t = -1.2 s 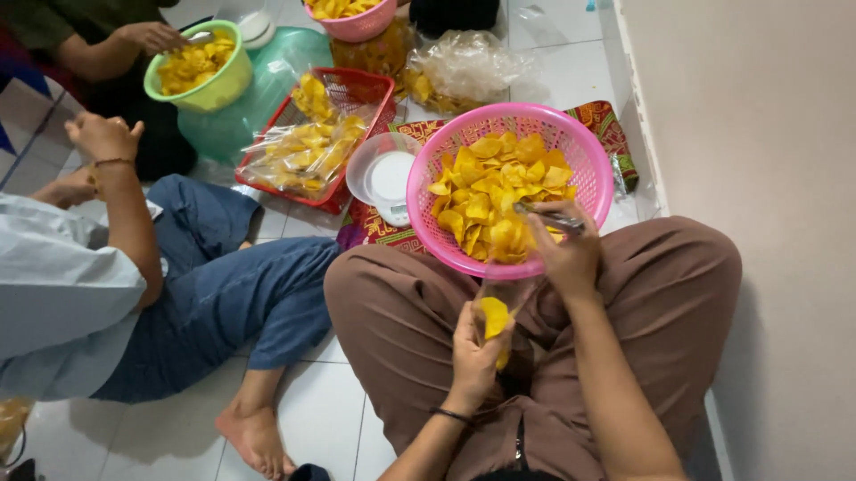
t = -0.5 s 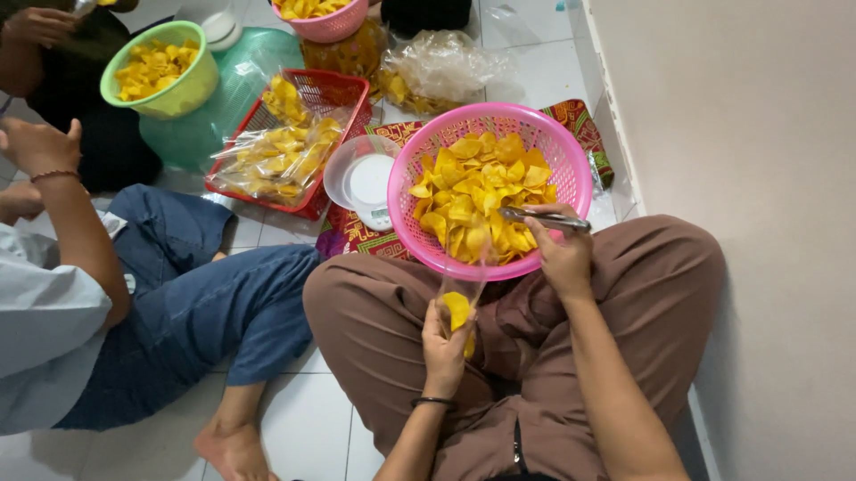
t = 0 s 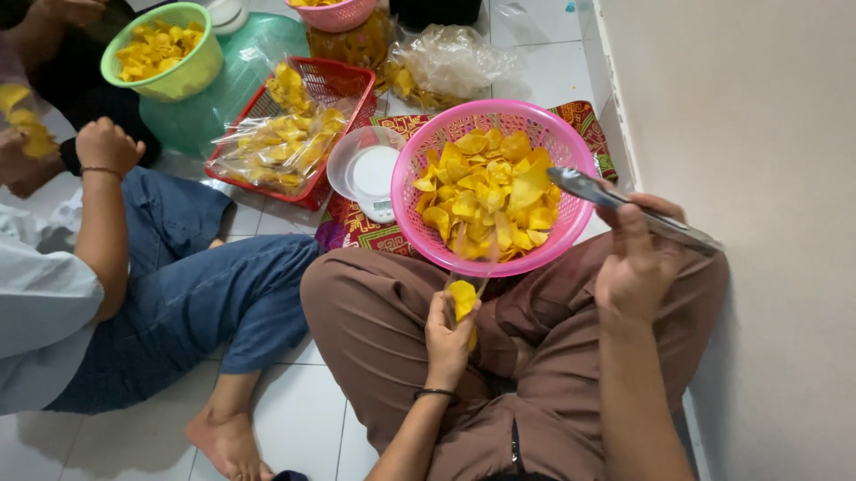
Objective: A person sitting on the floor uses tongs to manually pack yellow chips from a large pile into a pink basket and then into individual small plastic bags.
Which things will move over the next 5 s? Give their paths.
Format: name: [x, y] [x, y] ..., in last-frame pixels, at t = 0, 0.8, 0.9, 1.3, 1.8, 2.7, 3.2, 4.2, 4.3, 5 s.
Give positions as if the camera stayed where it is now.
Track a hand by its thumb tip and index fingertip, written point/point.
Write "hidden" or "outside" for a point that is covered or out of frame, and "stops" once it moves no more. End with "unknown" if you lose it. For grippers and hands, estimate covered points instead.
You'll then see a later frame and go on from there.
metal tongs: [631, 210] [614, 234] [611, 237] [589, 257] [649, 221] [541, 242] stops
small clear plastic bag of chips: [465, 291] [470, 295] [468, 295] [474, 294] [467, 290] [366, 141] [403, 165] [369, 167] stops
yellow chip: [530, 184] [497, 216] [493, 221] [485, 258] hidden hidden hidden hidden hidden hidden
left hand: [480, 300]/[464, 298] [481, 312]/[469, 296] [480, 312]/[469, 296] [486, 314]/[468, 295] [480, 310]/[467, 283] [383, 161]/[360, 148] [366, 172]/[369, 158] [394, 209]/[390, 199] [394, 210]/[391, 199] [403, 214]/[398, 213]
right hand: [626, 198]/[637, 196] [591, 243]/[615, 226] [583, 249]/[607, 226] [560, 273]/[571, 247] [628, 227]/[674, 207] [521, 245]/[539, 231] stops

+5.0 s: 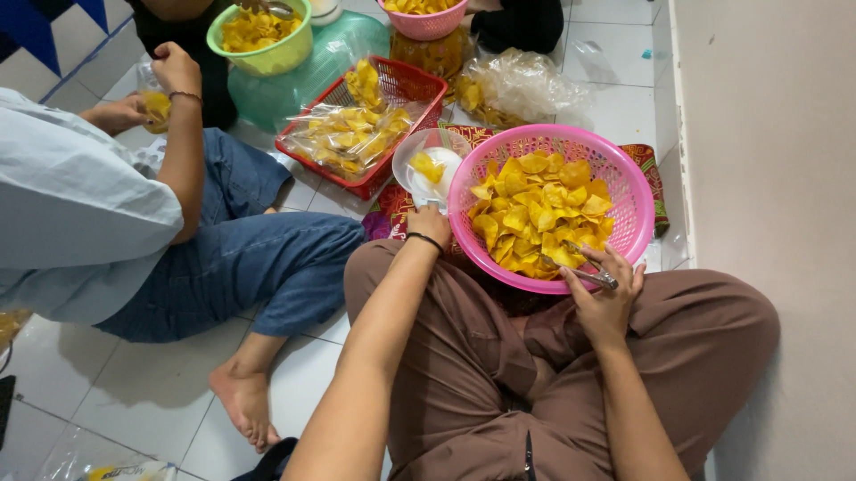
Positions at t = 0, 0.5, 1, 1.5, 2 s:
left hand: [444, 220]/[439, 218] [438, 224]/[434, 226] [438, 228]/[433, 227] [427, 209]/[432, 198] [447, 230]/[442, 224]

